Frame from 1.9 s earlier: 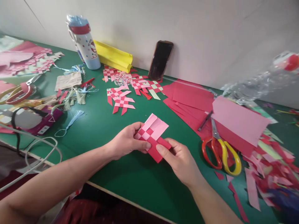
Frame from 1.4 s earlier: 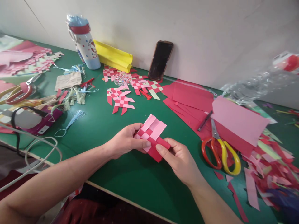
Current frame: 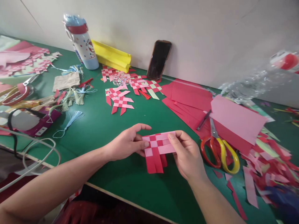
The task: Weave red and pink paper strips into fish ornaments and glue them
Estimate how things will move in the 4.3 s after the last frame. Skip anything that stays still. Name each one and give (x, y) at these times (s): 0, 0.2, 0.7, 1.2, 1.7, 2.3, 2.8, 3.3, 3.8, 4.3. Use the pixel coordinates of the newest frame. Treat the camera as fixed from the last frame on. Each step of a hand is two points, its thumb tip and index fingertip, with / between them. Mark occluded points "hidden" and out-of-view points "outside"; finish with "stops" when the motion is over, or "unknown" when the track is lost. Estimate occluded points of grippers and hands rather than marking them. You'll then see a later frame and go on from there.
red and pink woven paper piece: (157, 148) (157, 148) (158, 147) (157, 147) (153, 151) (151, 156) (151, 157) (149, 160) (149, 151) (148, 153)
left hand: (153, 143)/(150, 131) (153, 144)/(150, 130) (152, 147)/(151, 126) (152, 142)/(150, 125) (153, 146)/(154, 136) (151, 144)/(153, 142) (152, 144)/(152, 144) (154, 145)/(149, 150) (155, 149)/(152, 138) (152, 149)/(152, 135)
right hand: (170, 134)/(168, 137) (169, 134)/(169, 137) (171, 133)/(171, 137) (170, 133)/(171, 138) (165, 136)/(165, 142) (161, 138)/(162, 144) (161, 138)/(162, 144) (158, 141)/(158, 147) (157, 141)/(158, 148) (155, 143)/(157, 150)

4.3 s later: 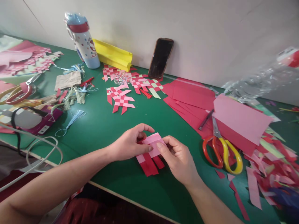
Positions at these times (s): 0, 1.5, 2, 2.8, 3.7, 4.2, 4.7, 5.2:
red and pink woven paper piece: (149, 152) (151, 147) (149, 138) (148, 139) (150, 157) (151, 157) (151, 141) (149, 128)
left hand: (153, 148)/(153, 134) (153, 155)/(154, 131) (152, 142)/(149, 124) (147, 125)/(145, 132) (156, 147)/(145, 150) (155, 151)/(152, 148) (154, 141)/(149, 139) (150, 128)/(149, 128)
right hand: (157, 142)/(158, 150) (159, 140)/(161, 147) (158, 142)/(158, 150) (158, 143)/(160, 152) (159, 142)/(160, 148) (162, 138)/(162, 144) (170, 136)/(163, 132) (156, 143)/(152, 149)

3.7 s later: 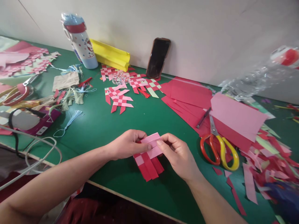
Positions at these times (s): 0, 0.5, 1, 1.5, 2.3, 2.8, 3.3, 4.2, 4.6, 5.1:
red and pink woven paper piece: (148, 155) (150, 155) (150, 139) (147, 127) (146, 127) (146, 127) (145, 145) (148, 161) (149, 161) (151, 161)
left hand: (154, 146)/(144, 148) (153, 150)/(151, 147) (152, 140)/(148, 138) (148, 127)/(147, 127) (150, 134)/(147, 126) (150, 135)/(146, 125) (135, 123)/(133, 110) (145, 189)/(153, 169) (151, 189)/(155, 169) (150, 190)/(154, 170)
right hand: (157, 140)/(158, 147) (160, 136)/(160, 142) (167, 134)/(161, 130) (154, 141)/(151, 148) (157, 138)/(152, 146) (155, 138)/(150, 143) (156, 151)/(161, 162) (173, 177)/(157, 167) stops

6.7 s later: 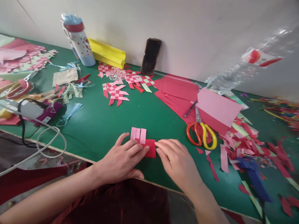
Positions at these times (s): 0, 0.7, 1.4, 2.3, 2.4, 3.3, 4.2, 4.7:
left hand: (144, 180)/(148, 149) (147, 174)/(148, 149) (144, 168)/(148, 148) (138, 163)/(141, 152) (135, 164)/(139, 152) stops
right hand: (158, 151)/(154, 147) (152, 138)/(151, 140) (152, 143)/(149, 140) (151, 143)/(149, 142) (151, 143)/(149, 143) (141, 140)/(137, 139) (147, 148)/(148, 133) (146, 163)/(141, 151)

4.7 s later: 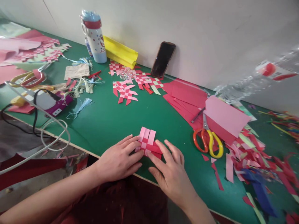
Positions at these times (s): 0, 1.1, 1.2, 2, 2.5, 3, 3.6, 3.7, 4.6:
red and pink woven paper piece: (147, 144) (148, 145) (148, 145) (146, 166) (157, 165) (153, 138) (157, 140) stops
left hand: (140, 163)/(144, 153) (140, 164)/(148, 155) (141, 164)/(148, 156) (134, 181)/(145, 175) (150, 178)/(153, 138) (152, 132)/(155, 121) (145, 120)/(149, 119) (148, 124)/(151, 127) (153, 147)/(155, 147)
right hand: (152, 165)/(147, 152) (158, 158)/(155, 145) (156, 162)/(152, 149) (158, 186)/(148, 174) (166, 163)/(159, 159) (164, 124)/(158, 125) (163, 129)/(161, 131) (162, 130)/(160, 131) (160, 135)/(161, 123)

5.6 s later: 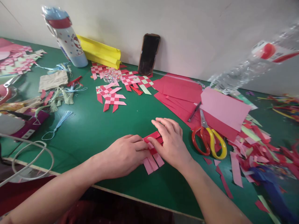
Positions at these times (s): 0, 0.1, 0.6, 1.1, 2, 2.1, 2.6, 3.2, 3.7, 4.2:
left hand: (144, 159)/(147, 158) (144, 160)/(147, 158) (145, 154)/(150, 155) (141, 142)/(144, 145) (148, 199)/(151, 169) (148, 198)/(150, 169) (148, 195)/(150, 169) (147, 193)/(150, 169) stops
right hand: (150, 136)/(151, 120) (151, 136)/(150, 121) (165, 129)/(157, 120) (154, 137)/(151, 123) (149, 143)/(139, 138) (147, 145)/(135, 141) (147, 146)/(134, 143) (151, 141)/(140, 136) (153, 138)/(148, 129) (158, 144)/(153, 125)

